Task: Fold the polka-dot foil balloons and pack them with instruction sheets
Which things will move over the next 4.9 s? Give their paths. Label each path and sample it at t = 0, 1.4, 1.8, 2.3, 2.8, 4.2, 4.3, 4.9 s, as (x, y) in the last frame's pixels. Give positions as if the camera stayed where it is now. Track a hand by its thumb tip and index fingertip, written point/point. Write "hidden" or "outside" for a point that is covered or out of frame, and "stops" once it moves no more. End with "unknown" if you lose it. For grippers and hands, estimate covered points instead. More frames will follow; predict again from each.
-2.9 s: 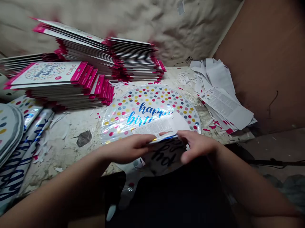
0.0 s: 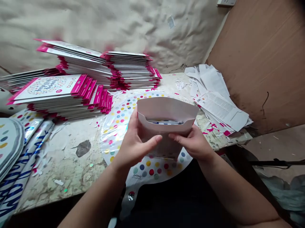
white and pink printed envelope: (166, 127) (169, 154) (162, 145) (157, 139) (158, 138) (159, 142) (152, 147) (35, 74)
right hand: (171, 135)/(170, 123) (167, 143)/(165, 146) (200, 140)/(199, 140) (173, 170)/(166, 160) (171, 158)/(163, 154) (161, 154)/(161, 157) (172, 158)/(179, 159) (172, 122)/(172, 110)

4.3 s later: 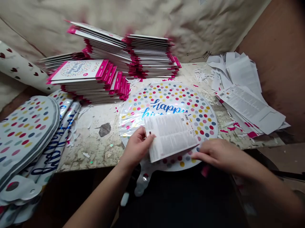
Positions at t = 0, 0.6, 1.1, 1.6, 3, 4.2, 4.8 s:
white and pink printed envelope: (171, 136) (78, 57) (74, 68) stops
polka-dot foil balloon: (167, 111) (167, 111) (168, 122) (169, 124) (164, 127) (161, 103) (163, 105)
left hand: (158, 135)/(156, 135) (64, 84)/(69, 65) (127, 110)/(129, 104) (161, 159)/(155, 159) (136, 146)/(145, 143) (126, 107)/(123, 107) (148, 133)/(151, 122)
right hand: (190, 149)/(196, 151) (195, 113)/(195, 100) (190, 160)/(178, 155) (192, 163)/(181, 155) (166, 153)/(156, 135) (198, 104)/(202, 109) (161, 131)/(161, 115)

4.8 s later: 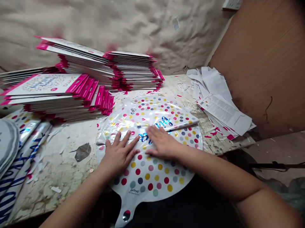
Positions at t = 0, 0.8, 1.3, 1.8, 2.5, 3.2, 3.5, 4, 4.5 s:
polka-dot foil balloon: (150, 118) (151, 119) (148, 120) (123, 122) (124, 125) (128, 118) (137, 97) (155, 156) (154, 154)
polka-dot foil balloon: (150, 161) (150, 161) (150, 161) (145, 168) (142, 155) stops
left hand: (137, 150)/(139, 137) (156, 146)/(151, 130) (158, 147)/(154, 131) (154, 158)/(153, 144) (96, 141)/(98, 141) (106, 130)/(108, 131) (131, 146)/(128, 131) (111, 121)/(117, 128) (143, 111)/(145, 121)
right hand: (150, 147)/(150, 128) (197, 124)/(199, 126) (195, 125)/(189, 119) (118, 143)/(105, 140) (127, 147)/(123, 146) (136, 137)/(134, 121) (157, 98)/(153, 99) (175, 156)/(167, 154) (175, 155)/(167, 153)

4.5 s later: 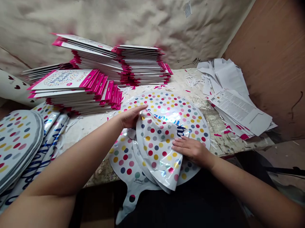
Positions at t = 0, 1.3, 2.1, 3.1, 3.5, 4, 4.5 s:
polka-dot foil balloon: (160, 149) (193, 118) (172, 121) (158, 129) (157, 141) (157, 138) (157, 136)
left hand: (149, 106)/(152, 116) (179, 132)/(182, 127) (192, 158)/(190, 148) (141, 154)/(142, 156) (166, 144)/(174, 137) (133, 114)/(130, 110) (141, 129)/(144, 126)
right hand: (180, 151)/(172, 149) (212, 122)/(204, 121) (180, 140)/(173, 127) (157, 158)/(155, 138) (175, 149)/(166, 148) (178, 149)/(168, 146) (179, 154)/(167, 149)

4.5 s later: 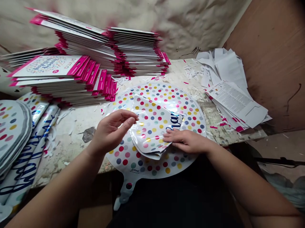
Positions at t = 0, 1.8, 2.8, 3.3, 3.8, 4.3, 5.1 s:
polka-dot foil balloon: (152, 128) (157, 120) (158, 120) (159, 133) (158, 137) (155, 138) (150, 129)
left hand: (134, 120)/(137, 117) (140, 97)/(139, 90) (155, 153)/(158, 150) (176, 131)/(183, 125) (164, 119)/(168, 109) (174, 133)/(179, 120) (159, 151)/(160, 134)
right hand: (174, 145)/(162, 141) (170, 143)/(159, 137) (181, 135)/(174, 128) (172, 145)/(166, 142) (178, 142)/(171, 140) (181, 152)/(174, 153) (173, 116)/(176, 123)

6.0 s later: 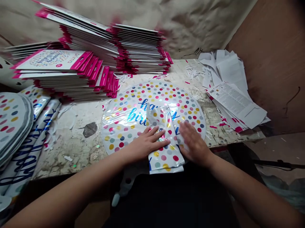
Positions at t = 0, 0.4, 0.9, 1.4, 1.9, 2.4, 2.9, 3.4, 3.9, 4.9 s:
polka-dot foil balloon: (164, 142) (165, 128) (164, 120) (164, 119) (164, 136) (178, 144) (215, 118) (204, 120) (205, 127) (198, 124)
white and pink printed envelope: (237, 104) (237, 104) (237, 104) (237, 104) (207, 103) (179, 121) (176, 138) (169, 152) (174, 152) (173, 151)
left hand: (156, 148)/(169, 141) (153, 136)/(154, 140) (158, 118)/(155, 124) (164, 125)/(157, 126) (151, 142)/(158, 141) (173, 142)/(170, 145) (192, 132)/(195, 122) (192, 146)/(186, 128) (191, 137)/(188, 135) (190, 132)/(189, 133)
right hand: (180, 146)/(177, 133) (176, 138)/(171, 137) (166, 129)/(163, 118) (165, 129)/(162, 116) (198, 118)/(194, 109) (185, 147)/(175, 139) (216, 119)/(216, 116) (207, 121)/(207, 121) (207, 128)/(212, 129) (195, 122)/(197, 120)

